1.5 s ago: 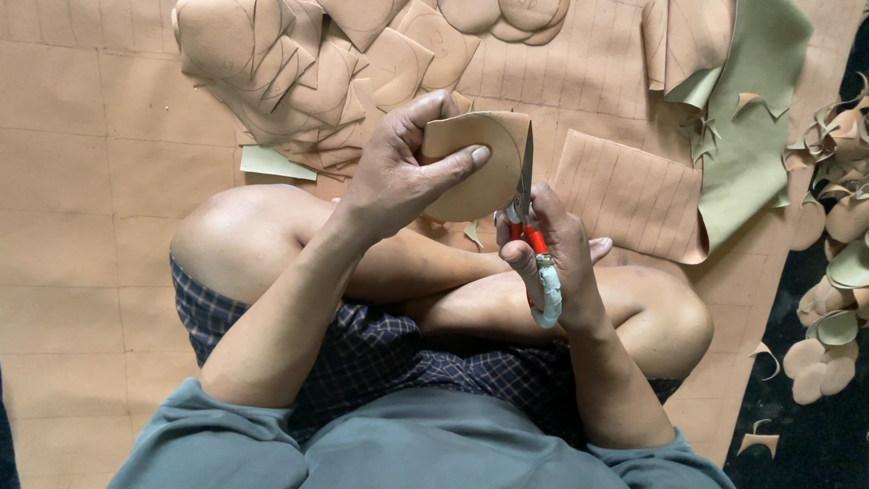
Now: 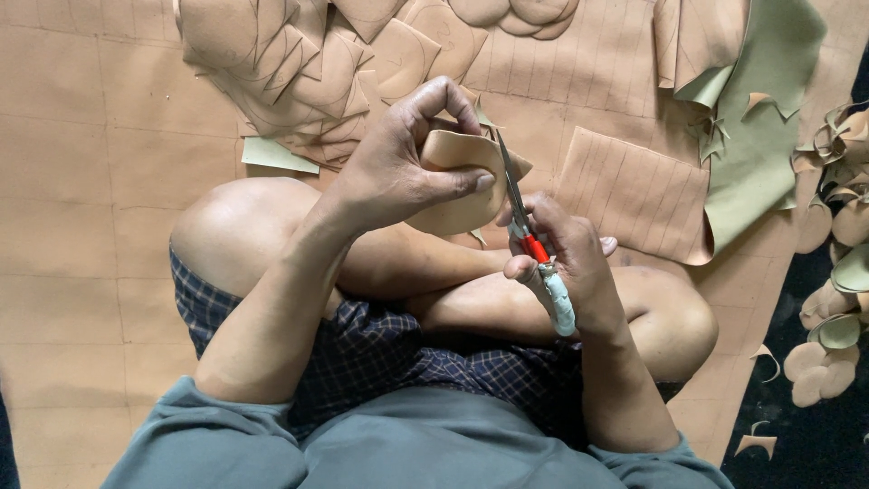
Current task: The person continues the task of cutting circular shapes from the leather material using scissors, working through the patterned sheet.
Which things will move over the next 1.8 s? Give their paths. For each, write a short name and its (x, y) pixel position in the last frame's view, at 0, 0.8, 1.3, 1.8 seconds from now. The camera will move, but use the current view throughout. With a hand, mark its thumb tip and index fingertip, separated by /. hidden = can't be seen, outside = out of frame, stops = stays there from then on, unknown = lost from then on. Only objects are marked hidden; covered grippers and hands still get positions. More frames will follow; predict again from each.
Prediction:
tan leather piece with circle outline: (458, 183) (449, 198) (445, 206) (449, 214)
left hand: (492, 175)/(469, 137) (484, 201)/(474, 148) (483, 213)/(484, 151) (492, 221)/(495, 163)
right hand: (504, 257)/(502, 229) (511, 259)/(521, 253) (517, 262)/(519, 242) (501, 276)/(506, 241)

